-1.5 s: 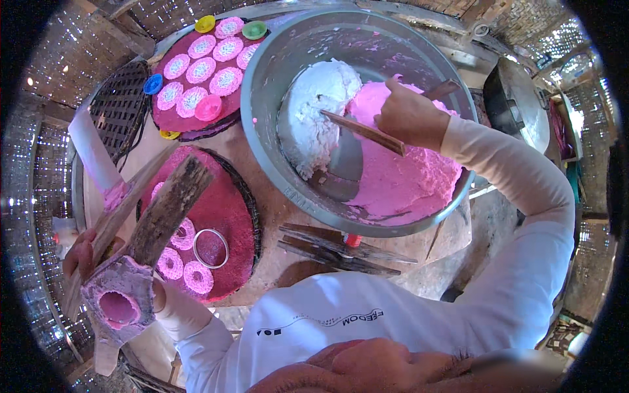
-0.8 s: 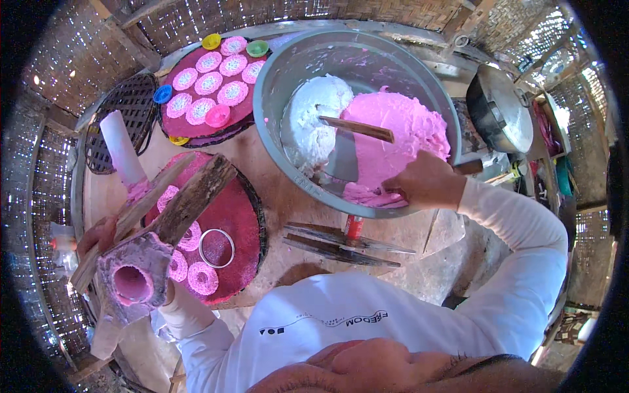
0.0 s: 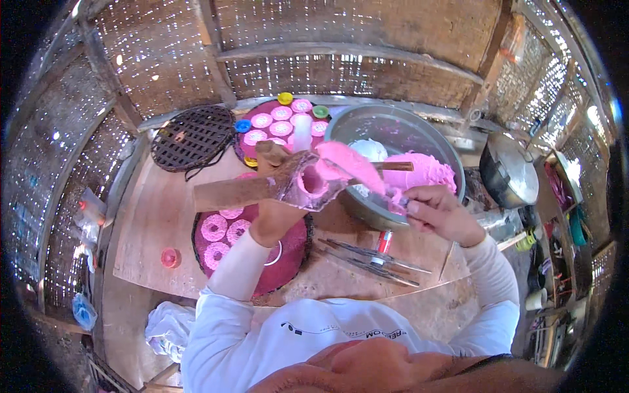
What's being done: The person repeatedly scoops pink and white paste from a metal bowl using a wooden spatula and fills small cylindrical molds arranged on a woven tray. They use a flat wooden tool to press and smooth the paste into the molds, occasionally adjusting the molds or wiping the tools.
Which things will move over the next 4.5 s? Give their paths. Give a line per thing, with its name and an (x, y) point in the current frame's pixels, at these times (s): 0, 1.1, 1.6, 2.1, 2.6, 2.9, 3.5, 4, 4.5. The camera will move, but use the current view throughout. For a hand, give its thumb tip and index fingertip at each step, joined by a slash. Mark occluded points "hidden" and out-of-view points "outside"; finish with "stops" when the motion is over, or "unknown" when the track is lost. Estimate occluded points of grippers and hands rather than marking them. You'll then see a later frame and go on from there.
wooden press handle with brass cylinder: (309, 183) (299, 156) (297, 158) (299, 165) (194, 174) (173, 206) (211, 242) (247, 259) (275, 246)
wooden press handle with white plunger: (279, 157) (252, 146) (254, 147) (257, 150) (266, 157) (244, 234) (325, 213) (281, 237) (295, 235)
wooden-handled spatula coated in pink paste: (388, 195) (347, 185) (349, 185) (349, 182) (461, 197) stops
left hand: (322, 184)/(294, 155) (309, 147)/(277, 141) (270, 148)/(265, 139) (273, 155)/(276, 149) (230, 167)/(220, 155) (191, 222)/(193, 193) (229, 241)/(220, 227) (264, 270)/(254, 253) (276, 248)/(267, 232)
right hand: (406, 210)/(394, 213) (362, 207)/(365, 196) (360, 205)/(362, 195) (363, 202)/(362, 193) (456, 186)/(460, 188) (426, 167)/(422, 169) (328, 204)/(304, 194) (269, 274)/(271, 195) (301, 274)/(289, 253)

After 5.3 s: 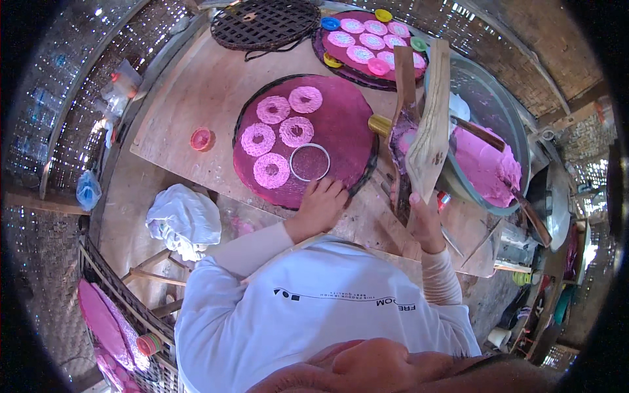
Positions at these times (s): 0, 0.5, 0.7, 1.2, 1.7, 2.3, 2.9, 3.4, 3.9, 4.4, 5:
wooden press handle with brass cylinder: (400, 138) (287, 139) (255, 134) (261, 150) (268, 153) (256, 149) (279, 130) (204, 152) (201, 160) (272, 141) (294, 181)
wooden press handle with white plunger: (429, 142) (321, 126) (281, 112) (277, 131) (282, 134) (269, 131) (299, 111) (191, 127) (190, 136) (305, 116) (309, 162)
metal ring mold: (310, 162) (310, 162) (310, 162) (310, 162) (310, 162) (310, 162) (310, 162) (277, 158) (307, 182) (298, 186) (298, 186)
left hand: (339, 209)/(343, 196) (205, 92)/(218, 62) (145, 87)/(181, 40) (187, 109)/(199, 111) (197, 112)/(210, 118) (184, 111)/(195, 122) (234, 130)/(250, 97) (222, 142)/(215, 132) (222, 146)/(213, 137) (294, 153)/(284, 113) (210, 120)/(221, 137)
right hand: (412, 194)/(398, 180) (345, 182)/(333, 167) (324, 138)/(314, 151) (309, 133)/(314, 157) (309, 137)/(321, 161) (292, 137)/(314, 145) (311, 124)/(316, 134) (289, 176)/(271, 131) (314, 200)/(303, 146) (341, 166)/(327, 152) (337, 166)/(356, 189)

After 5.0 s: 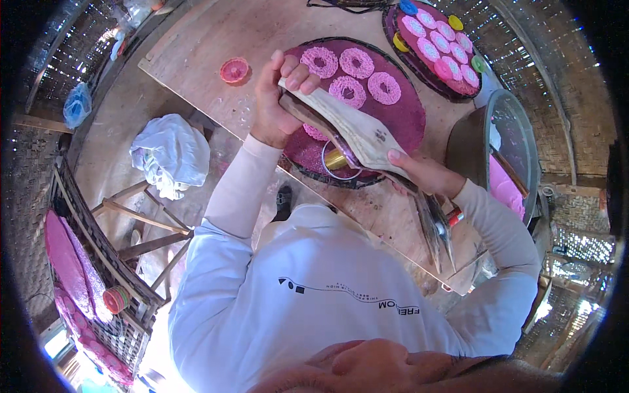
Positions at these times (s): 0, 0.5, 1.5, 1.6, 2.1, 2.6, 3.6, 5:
wooden press handle with brass cylinder: (344, 153) (349, 158) (353, 160) (363, 152) (277, 108) (244, 104) (411, 161) (519, 123)
wooden press handle with white plunger: (368, 140) (372, 143) (372, 142) (387, 136) (275, 74) (227, 81) (480, 176) (534, 100)
metal ring mold: (342, 160) (342, 160) (342, 160) (342, 160) (343, 157) (374, 129) hidden (366, 126)
left hand: (271, 52)/(277, 76) (281, 69)/(281, 93) (252, 68)/(300, 69) (250, 65)/(325, 61) (316, 104)/(312, 92) (268, 91)/(258, 79) (421, 146)/(427, 123) (530, 122)/(525, 73)
right hand: (389, 152)/(390, 179) (392, 158)/(398, 183) (398, 157)/(412, 184) (413, 153)/(420, 184) (347, 177)/(356, 129) (367, 148)/(393, 100) (526, 87)/(533, 59) (524, 244)/(524, 246)

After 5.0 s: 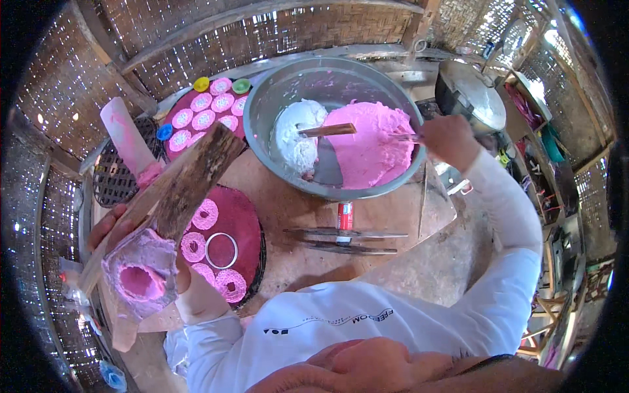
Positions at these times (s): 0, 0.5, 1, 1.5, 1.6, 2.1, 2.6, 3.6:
wooden press handle with brass cylinder: (143, 273) (158, 229) (154, 222) (143, 248) (143, 251) (207, 216) (229, 211) (194, 180)
wooden press handle with white plunger: (152, 192) (169, 168) (168, 171) (154, 197) (152, 201) (187, 192) (183, 180) (148, 184)
wooden-handled spatula coated in pink paste: (418, 138) (391, 111) (392, 115) (413, 154) (399, 171) (398, 168) (319, 172) (260, 195)
left hand: (150, 242)/(119, 223) (170, 199)/(141, 186) (168, 195)/(143, 184) (148, 220)/(131, 208) (149, 224)/(131, 211) (185, 198)/(184, 183) (221, 186)/(199, 181) (188, 170)/(165, 177)
right hand: (430, 138)/(433, 138) (363, 124)/(360, 123) (363, 144)/(367, 141) (378, 174)/(371, 176) (386, 177)/(373, 180) (407, 178)/(389, 169) (336, 189)/(336, 176) (289, 229)/(283, 211)

